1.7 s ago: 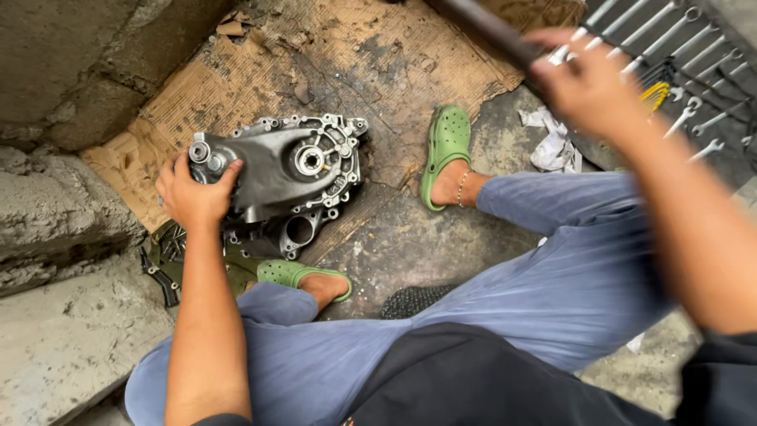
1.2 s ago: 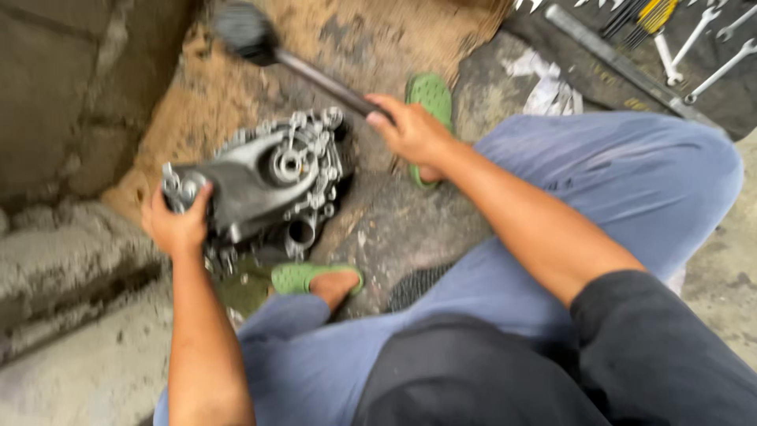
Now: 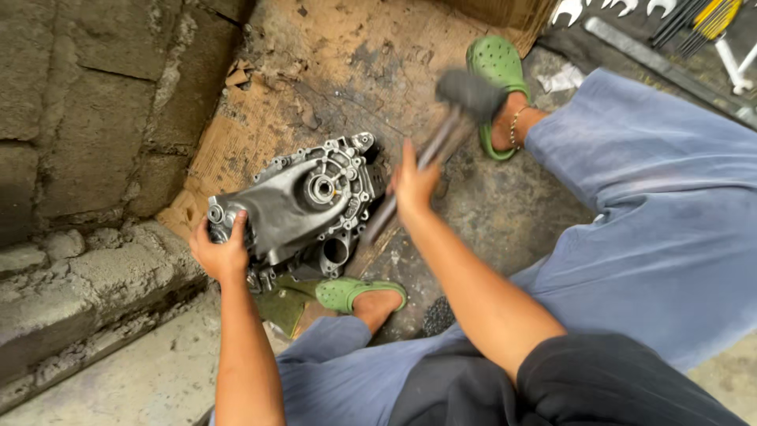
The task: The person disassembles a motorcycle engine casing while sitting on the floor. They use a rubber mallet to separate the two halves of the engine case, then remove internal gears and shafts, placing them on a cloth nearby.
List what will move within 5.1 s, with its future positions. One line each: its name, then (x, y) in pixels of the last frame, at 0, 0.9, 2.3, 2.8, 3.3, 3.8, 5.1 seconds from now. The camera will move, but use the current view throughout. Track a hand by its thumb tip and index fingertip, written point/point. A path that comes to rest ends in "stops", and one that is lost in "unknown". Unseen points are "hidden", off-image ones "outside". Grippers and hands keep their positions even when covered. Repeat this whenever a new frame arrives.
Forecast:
black rubber mallet: (444, 136) (383, 205) (312, 136) (371, 159) (373, 161) (328, 109) (370, 164)
silver metal engine casing: (296, 207) (286, 221) (295, 218) (309, 216) (315, 215) stops
left hand: (244, 214)/(207, 217) (231, 231)/(201, 235) (240, 216)/(213, 223) (252, 215)/(225, 225) (258, 216)/(229, 224) (263, 220)/(232, 223) (264, 214)/(236, 219)
right hand: (400, 144)/(399, 165) (358, 224)/(363, 231) (363, 159)/(364, 142) (397, 171)/(395, 161) (395, 167)/(395, 154) (363, 144)/(366, 128) (393, 178)/(391, 159)

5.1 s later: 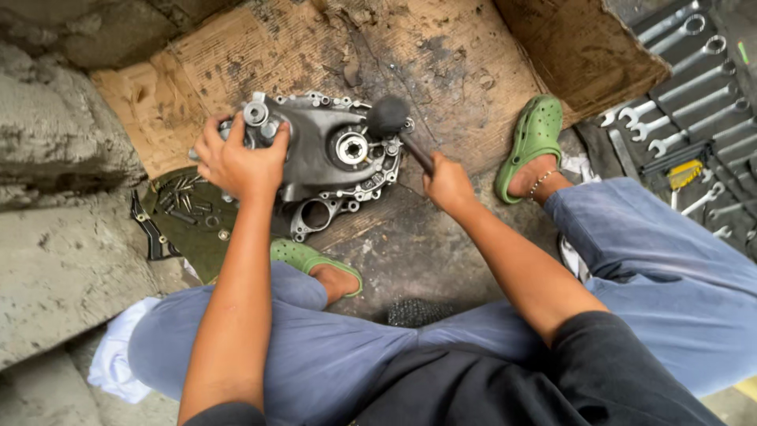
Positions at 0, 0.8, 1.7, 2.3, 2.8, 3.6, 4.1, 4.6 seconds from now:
black rubber mallet: (408, 140) (437, 151) (454, 175) (328, 230) (334, 213) (287, 142) (278, 156) (250, 157)
silver metal engine casing: (313, 156) (317, 153) (312, 158) (298, 158) stops
left hand: (283, 130)/(244, 118) (288, 124)/(251, 115) (289, 112)/(253, 101) (108, 206)/(123, 208) (111, 191)/(127, 190) (106, 232)/(127, 221) (107, 238)/(131, 234) (100, 247)/(123, 242)
right hand: (423, 164)/(429, 146) (449, 187)/(453, 172) (464, 203)/(466, 187) (334, 254)/(328, 241) (339, 239)/(339, 227) (278, 224)/(289, 218) (269, 224)/(278, 227) (243, 221)/(257, 232)

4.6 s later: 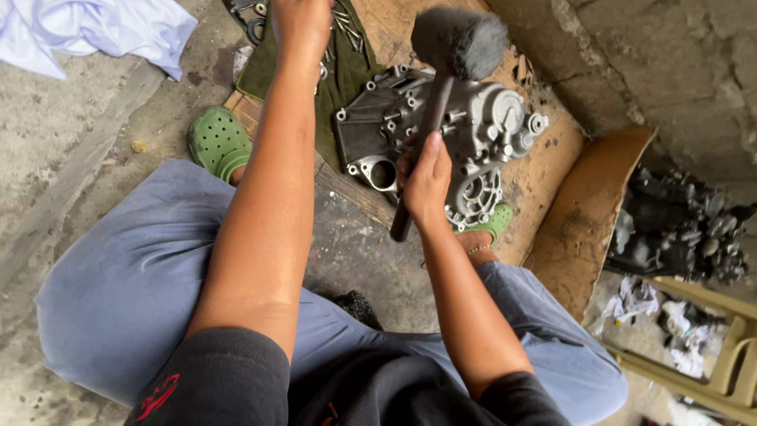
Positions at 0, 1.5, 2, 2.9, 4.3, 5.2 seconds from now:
black rubber mallet: (438, 101) (535, 207) stops
silver metal engine casing: (447, 142) (444, 148) (429, 156) (429, 169) (450, 174) (456, 174)
left hand: outside (456, 64)/(450, 54) (436, 69)/(433, 64) (429, 93)/(418, 91) (436, 148)/(417, 119) (456, 155)/(431, 121)
right hand: (436, 142)/(408, 151) (489, 223)/(477, 218) (453, 241)/(454, 230) (471, 244)/(458, 226) (503, 205)/(506, 198) (507, 205)/(505, 198)

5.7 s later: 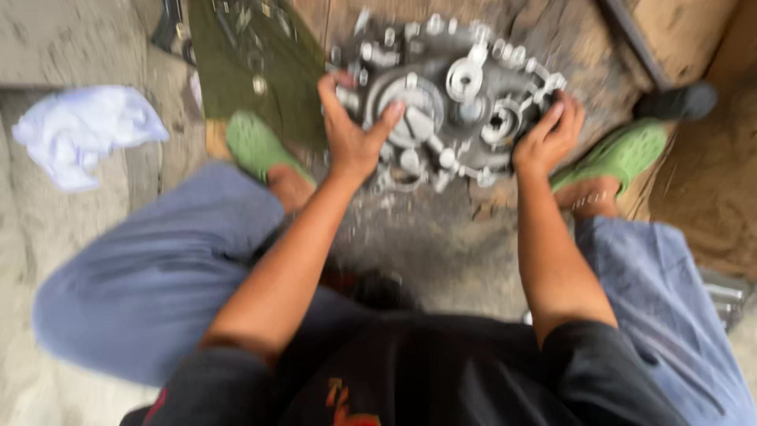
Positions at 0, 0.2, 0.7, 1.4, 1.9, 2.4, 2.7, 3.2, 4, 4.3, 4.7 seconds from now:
silver metal engine casing: (440, 104) (439, 105) (415, 104) (413, 104) (406, 100) (414, 103) (423, 105) (438, 98) stops
left hand: (397, 104)/(349, 80) (407, 93)/(356, 70) (355, 116)/(354, 124) (368, 126)/(378, 154) (369, 132)/(377, 163) (365, 120)/(371, 151) (360, 109)/(364, 137) (354, 97)/(358, 130) outside (295, 59)/(271, 42) (320, 65)/(296, 41)
right hand: (558, 104)/(557, 91) (560, 96)/(564, 84) (514, 20)/outside (484, 37)/(510, 10) (477, 53)/(506, 26) (469, 42)/(503, 13) (464, 36)/(496, 0) (672, 138)/(652, 131) (665, 149)/(684, 108) (660, 132)/(674, 88) (674, 116)/(676, 77)

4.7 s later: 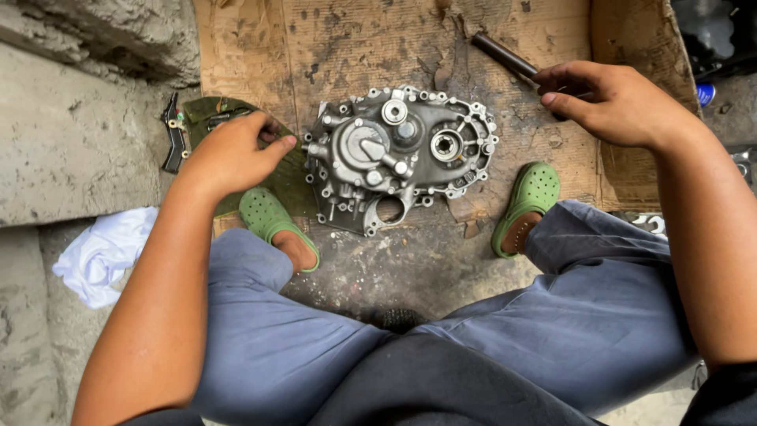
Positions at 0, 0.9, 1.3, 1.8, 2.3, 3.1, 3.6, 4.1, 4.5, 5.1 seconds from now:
silver metal engine casing: (396, 154) (396, 154) (396, 154) (396, 154) (389, 152) (382, 159) (380, 153) (387, 150) stops
left hand: (291, 142)/(271, 133) (295, 146)/(272, 132) (296, 144)/(273, 127) (261, 178)/(237, 148) (183, 215)/(160, 180) (225, 234)/(209, 188) (239, 189)/(219, 156) (328, 173)/(330, 208) (319, 173)/(329, 207) (322, 183)/(330, 214)
right hand: (548, 102)/(540, 79) (588, 112)/(577, 97) (599, 112)/(587, 101) (557, 99)/(562, 81) (419, 106)/(427, 84) (400, 123)/(408, 101) (391, 114)/(402, 95) (375, 105)/(390, 85) (370, 112)/(384, 95) (372, 111)/(387, 92)

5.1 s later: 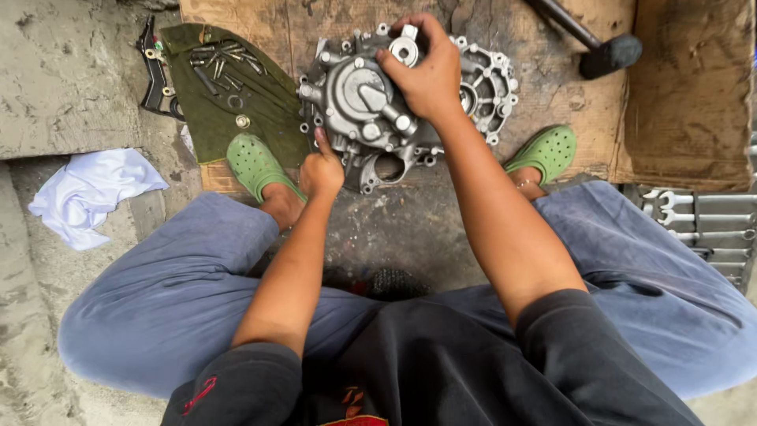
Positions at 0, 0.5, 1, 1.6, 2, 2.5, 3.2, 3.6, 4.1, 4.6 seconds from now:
right hand: (381, 49)/(400, 26) (377, 55)/(393, 30) (376, 48)/(395, 24) (498, 46)/(513, 47) (490, 47)/(506, 45) (491, 53)/(508, 48) (491, 60)/(505, 58) (491, 56)/(507, 52) (491, 50)/(506, 48) (489, 47)/(505, 39)

